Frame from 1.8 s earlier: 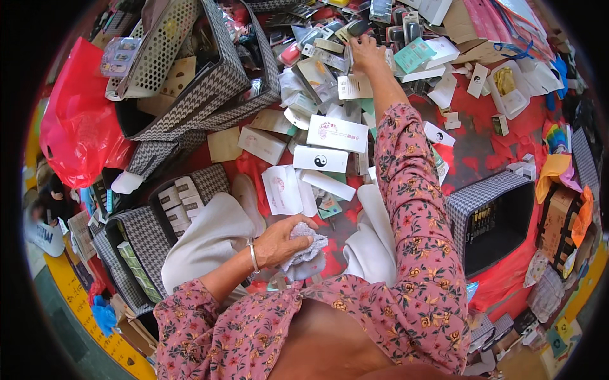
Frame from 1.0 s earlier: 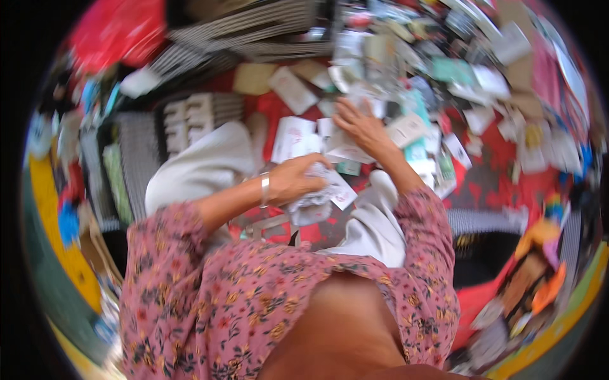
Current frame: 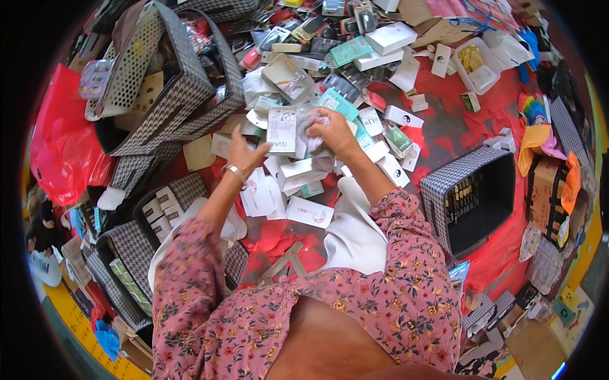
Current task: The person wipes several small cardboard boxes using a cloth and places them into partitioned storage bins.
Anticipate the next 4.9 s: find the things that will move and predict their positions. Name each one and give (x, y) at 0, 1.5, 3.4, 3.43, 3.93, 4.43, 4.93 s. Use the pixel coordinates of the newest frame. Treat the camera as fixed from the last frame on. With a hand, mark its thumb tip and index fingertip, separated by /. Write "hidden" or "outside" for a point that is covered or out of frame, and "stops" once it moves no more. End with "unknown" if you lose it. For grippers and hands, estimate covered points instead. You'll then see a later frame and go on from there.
grey wiping cloth: (312, 131) (357, 90) (339, 138) (334, 140) (371, 132) (383, 164) (272, 179)
white box with dark label: (282, 130) (253, 178) (264, 182) (265, 183) (260, 186) (223, 178) (224, 178)
long white box with small pink print: (390, 38) (390, 38) (309, 101) (301, 107) (307, 111) stops
left hand: (270, 144)/(243, 125) (248, 196)/(232, 158) (256, 200)/(244, 161) (256, 200)/(245, 160) (252, 203)/(243, 156) (224, 178)/(231, 133) (216, 169)/(218, 125)
right hand: (308, 130)/(307, 123) (365, 72)/(368, 78) (327, 114)/(327, 109) (318, 120)/(318, 116) (379, 105)/(373, 109) (396, 154)/(384, 138) (292, 159)/(302, 143)

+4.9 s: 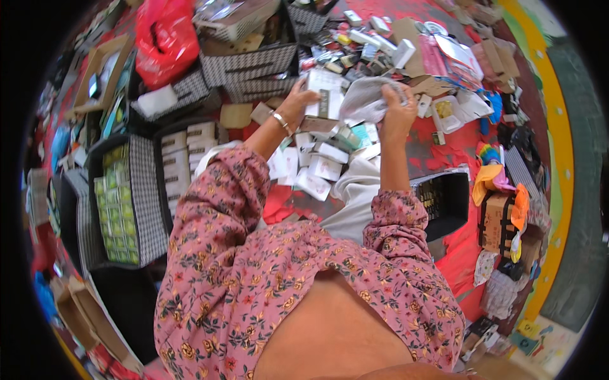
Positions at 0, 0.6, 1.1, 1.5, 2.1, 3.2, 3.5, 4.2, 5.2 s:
grey wiping cloth: (366, 98) (360, 88) (322, 89) (349, 77) (345, 71) (342, 118) (368, 139) (354, 85) (359, 85)
white box with dark label: (323, 99) (319, 113) (304, 95) (321, 109) (315, 110) (328, 71) (335, 109) (326, 90) (330, 101)
left hand: (318, 93)/(314, 79) (320, 103)/(321, 94) (304, 91)/(295, 81) (313, 94)/(323, 95) (303, 92)/(329, 97) (285, 64)/(290, 59) (310, 88)/(318, 86) (307, 82)/(328, 89) (320, 103)/(315, 95)
right hand: (385, 88)/(388, 86) (374, 76)/(377, 74) (316, 102)/(318, 94) (347, 91)/(351, 82) (341, 85)/(344, 78) (348, 86)/(341, 86) (364, 110)/(350, 105) (356, 73)/(361, 71) (360, 74)/(364, 72)

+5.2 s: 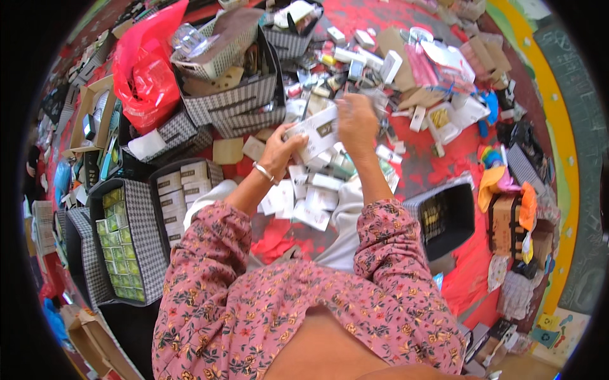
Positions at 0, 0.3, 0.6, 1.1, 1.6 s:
grey wiping cloth: (343, 114) (349, 127) (343, 133) (356, 105) (332, 106)
white box with dark label: (316, 133) (305, 116) (308, 122) (308, 128) (301, 129)
left hand: (304, 137)/(300, 128) (276, 114)/(299, 109) (282, 116)/(310, 121) (289, 116)/(315, 124) (292, 122)/(310, 128)
right hand: (342, 102)/(347, 98) (348, 113)/(344, 92) (343, 120)/(334, 95) (380, 95)/(375, 93) (310, 121)/(319, 115)

